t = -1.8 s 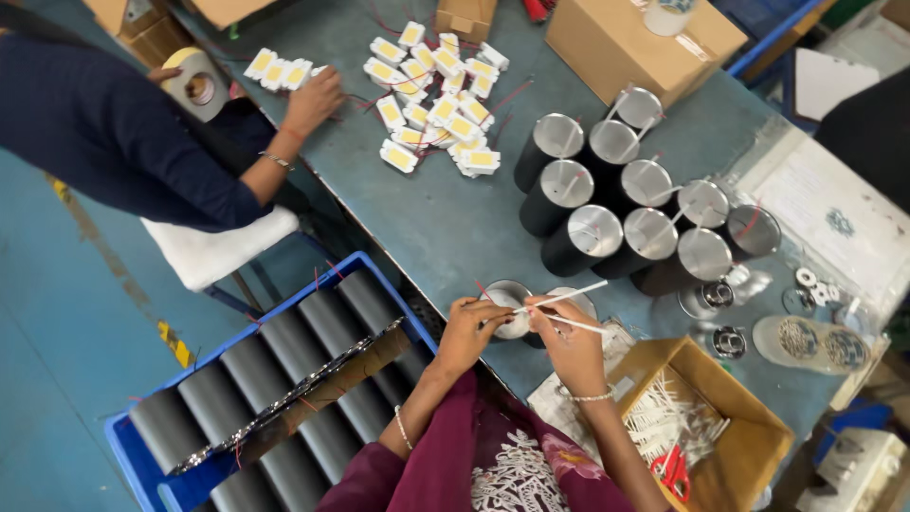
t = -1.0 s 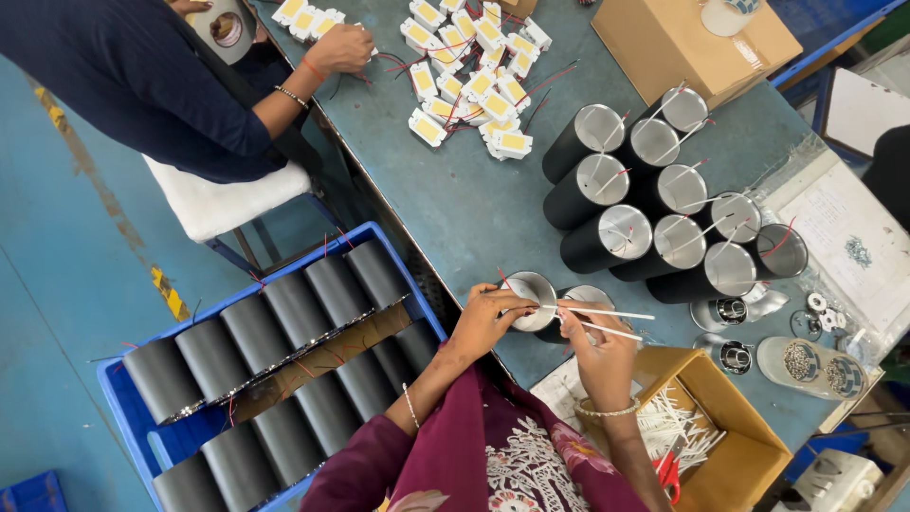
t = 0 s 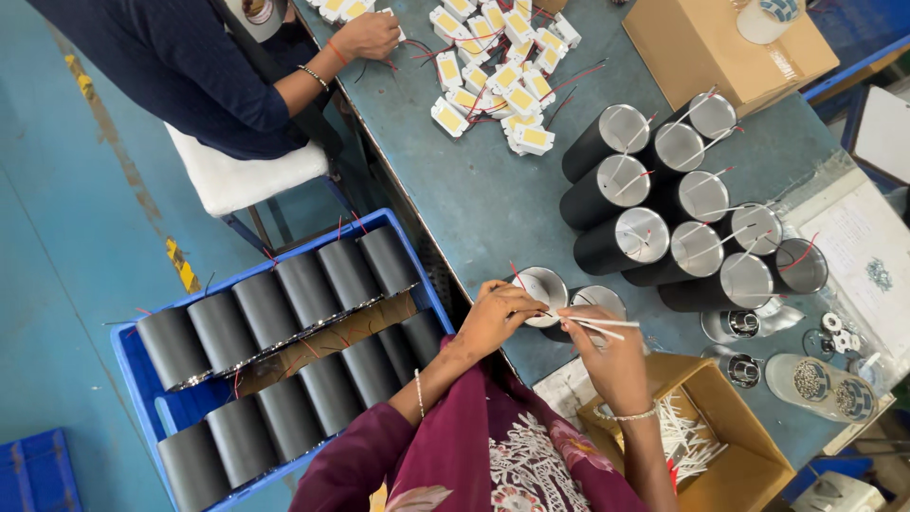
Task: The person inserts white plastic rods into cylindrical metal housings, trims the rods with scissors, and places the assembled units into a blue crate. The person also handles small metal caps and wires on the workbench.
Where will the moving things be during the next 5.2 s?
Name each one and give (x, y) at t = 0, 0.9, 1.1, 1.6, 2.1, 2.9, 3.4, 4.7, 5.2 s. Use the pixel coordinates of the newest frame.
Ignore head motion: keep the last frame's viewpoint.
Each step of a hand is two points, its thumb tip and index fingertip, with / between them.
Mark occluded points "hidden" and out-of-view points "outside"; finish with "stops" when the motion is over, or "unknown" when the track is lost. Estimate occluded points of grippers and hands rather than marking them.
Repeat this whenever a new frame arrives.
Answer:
thin white plastic rod: (596, 329) (540, 294) (515, 285) (588, 273) (624, 270) (623, 275) (596, 286) (552, 293) (554, 291)
left hand: (532, 314)/(542, 310) (501, 295)/(503, 271) (496, 292)/(499, 272) (524, 277)/(528, 265) (553, 293)/(567, 289) (553, 293)/(567, 291) (552, 304)/(556, 288) (531, 304)/(529, 304) (528, 309)/(522, 296)
right hand: (565, 323)/(560, 308) (520, 301)/(516, 295) (510, 295)/(514, 294) (576, 288)/(566, 280) (599, 283)/(600, 267) (594, 282)/(594, 275) (574, 294)/(574, 288) (548, 303)/(551, 301) (541, 298)/(544, 293)

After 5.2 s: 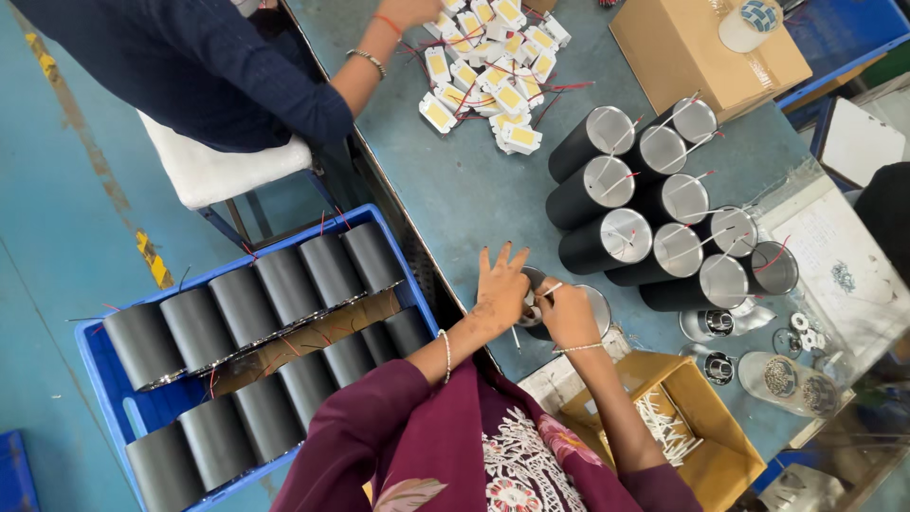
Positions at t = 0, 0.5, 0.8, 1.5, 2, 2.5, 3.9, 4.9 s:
black cylindrical metal housing: (528, 300) (531, 299) (530, 298) (532, 296) (532, 299) (535, 299) (513, 265) (545, 179)
thin white plastic rod: (550, 290) (551, 292) (543, 295) (550, 292) (548, 282) (545, 284) hidden (570, 158)
left hand: (523, 307)/(517, 295) (520, 293)/(516, 286) (523, 288)/(518, 282) (526, 303)/(525, 299) (521, 292)/(520, 289) (522, 294)/(519, 294) (495, 259)/(501, 243) (543, 353)/(551, 278)
right hand: (537, 297)/(540, 292) (535, 295)/(536, 294) (535, 296)/(538, 297) (536, 299)/(540, 298) (538, 299)/(538, 294) (537, 298)/(538, 294) (724, 388)/(724, 379) (663, 429)/(657, 426)

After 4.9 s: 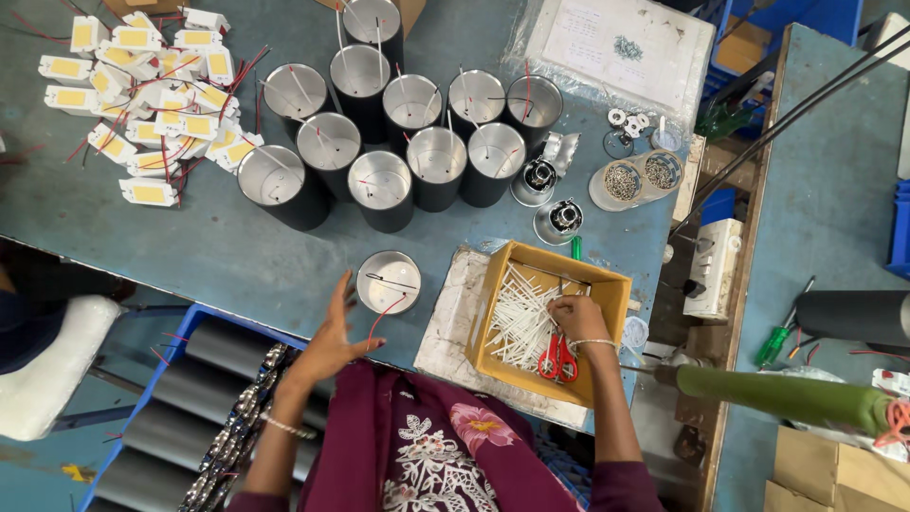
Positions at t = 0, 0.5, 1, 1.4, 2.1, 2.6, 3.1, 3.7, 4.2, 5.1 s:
black cylindrical metal housing: (388, 283) (389, 287) (387, 290) (386, 301) (384, 322) stops
thin white plastic rod: hidden hidden hidden hidden hidden (495, 307) (418, 303) (420, 297) (426, 301) (400, 296)
thin white plastic rod: hidden hidden hidden hidden hidden (519, 297) (415, 306) (413, 307) (414, 309) (379, 309)
left hand: (382, 345)/(346, 274) (408, 319)/(365, 257) (407, 322)/(358, 260) (408, 329)/(362, 272) (370, 350)/(385, 321) (377, 317)/(381, 309) (369, 312)/(373, 301) (373, 311)/(376, 303) (372, 311)/(376, 301) (369, 325)/(374, 304)
right hand: (553, 310)/(550, 309) (535, 300)/(540, 317) (548, 298)/(552, 302) (556, 322)/(559, 321) (540, 315)/(544, 322) (494, 317)/(486, 309) (406, 315)/(411, 296) (406, 317)/(412, 299) (408, 315)/(426, 319) (386, 316)/(381, 303)

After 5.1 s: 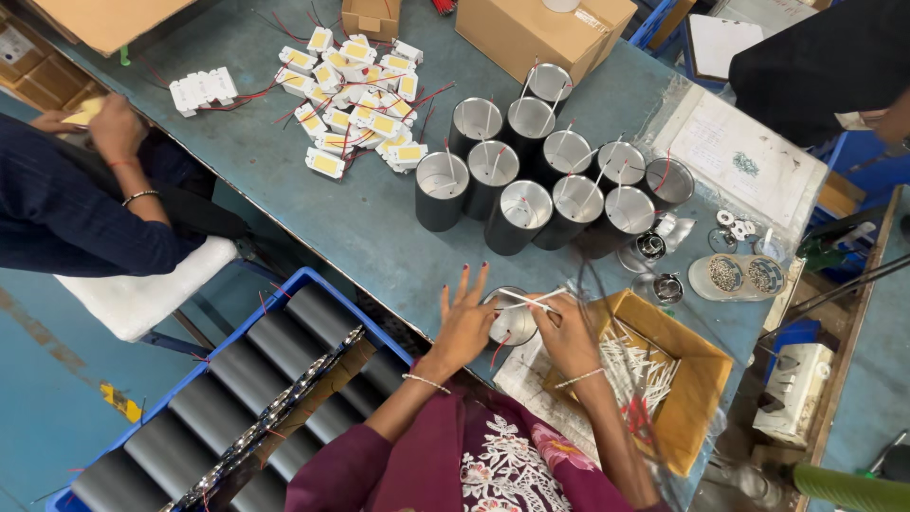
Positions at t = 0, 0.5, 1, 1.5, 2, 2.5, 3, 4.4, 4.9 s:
thin white plastic rod: (526, 300) (507, 298) (511, 303) (491, 284) (556, 275) (534, 298) (517, 303) (594, 341) (594, 329)
left hand: (495, 318)/(502, 303) (480, 320)/(484, 302) (503, 336)/(491, 303) (481, 349)/(501, 330) (511, 346)/(525, 340) (490, 318)/(494, 309) (498, 327)/(500, 317) (531, 336)/(536, 331) (531, 335)/(536, 328)
right hand: (531, 307)/(528, 296) (515, 306)/(516, 297) (519, 311)/(519, 304) (494, 306)/(500, 301) (556, 294)/(543, 294) (524, 315)/(523, 302) (520, 312)/(517, 304) (565, 337)/(559, 324) (568, 333)/(569, 326)

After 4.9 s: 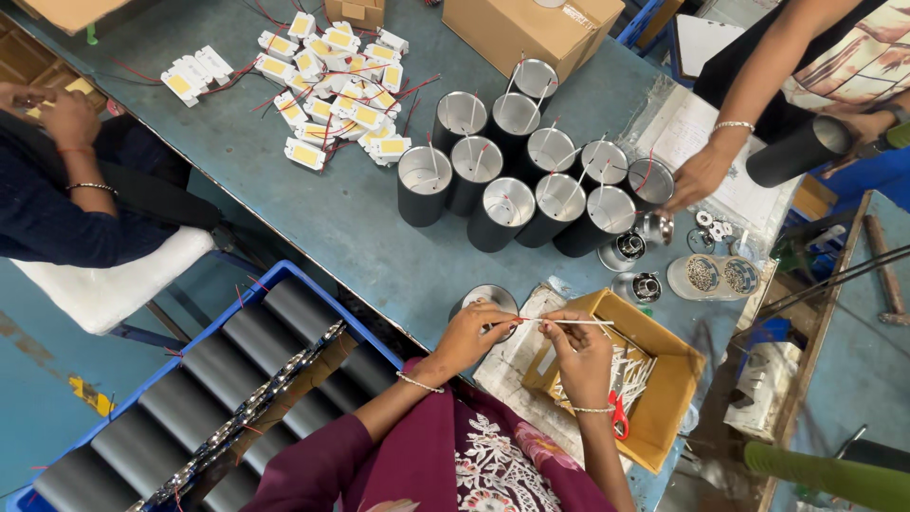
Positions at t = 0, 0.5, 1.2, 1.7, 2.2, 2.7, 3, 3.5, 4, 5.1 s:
thin white plastic rod: (574, 321) (575, 320) (524, 327) (534, 296) hidden hidden hidden (526, 322) hidden hidden
left hand: (512, 328)/(517, 320) (513, 328)/(519, 321) (482, 342)/(485, 327) (486, 340)/(491, 337) (494, 328)/(496, 322) (481, 319)/(490, 300) (487, 319)/(498, 299) (484, 319)/(495, 303) (524, 326)/(528, 317) (530, 324)/(536, 314)
right hand: (549, 326)/(550, 318) (548, 324)/(550, 318) (506, 326)/(508, 319) (509, 314)/(512, 313) (507, 327)/(502, 319) (490, 326)/(492, 323) (487, 325)/(490, 325) (517, 322)/(514, 315) (551, 312)/(542, 305) (603, 356)/(610, 353)

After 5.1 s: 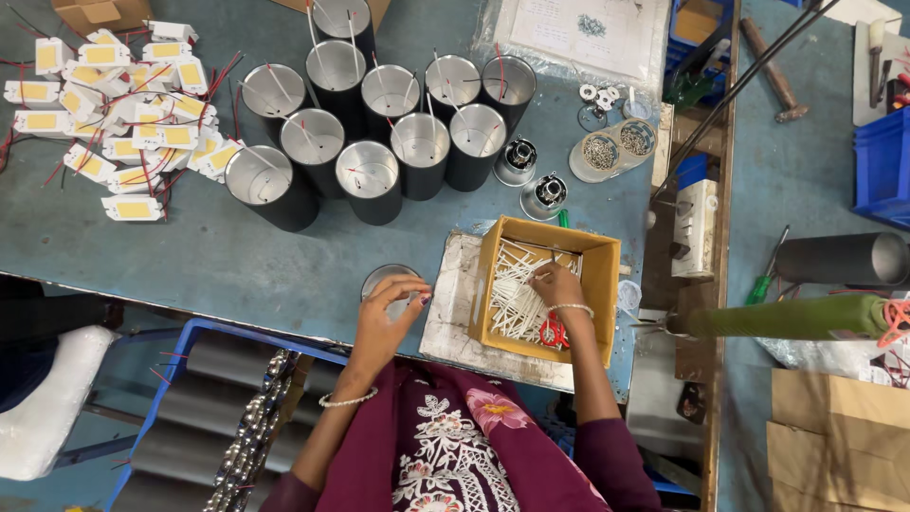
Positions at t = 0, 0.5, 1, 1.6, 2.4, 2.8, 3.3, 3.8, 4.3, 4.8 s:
thin white plastic rod: hidden hidden (515, 282) (513, 271) (527, 298) (521, 293) (516, 288) (525, 295) (534, 306) (532, 296)
red-handled scissors: (553, 326) (553, 326) (553, 326) (553, 326) (558, 319) (559, 313) (597, 321) (559, 355) (540, 355) (540, 348)
left hand: (425, 299)/(428, 286) (478, 303)/(486, 287) (517, 284)/(530, 280) (510, 287)/(518, 277) (527, 296)/(533, 295) (527, 295)/(531, 296) (518, 291)/(522, 294) (522, 296)/(528, 297) (525, 303)/(528, 304) (526, 308)/(528, 305)
right hand: (530, 281)/(536, 275) (574, 279)/(569, 280) (553, 288)/(552, 287) (573, 293)/(570, 294) (547, 338)/(573, 336) (550, 333)/(586, 315) (607, 344)/(621, 342) (561, 381)/(545, 381) (534, 381)/(528, 375) (532, 376)/(533, 375)

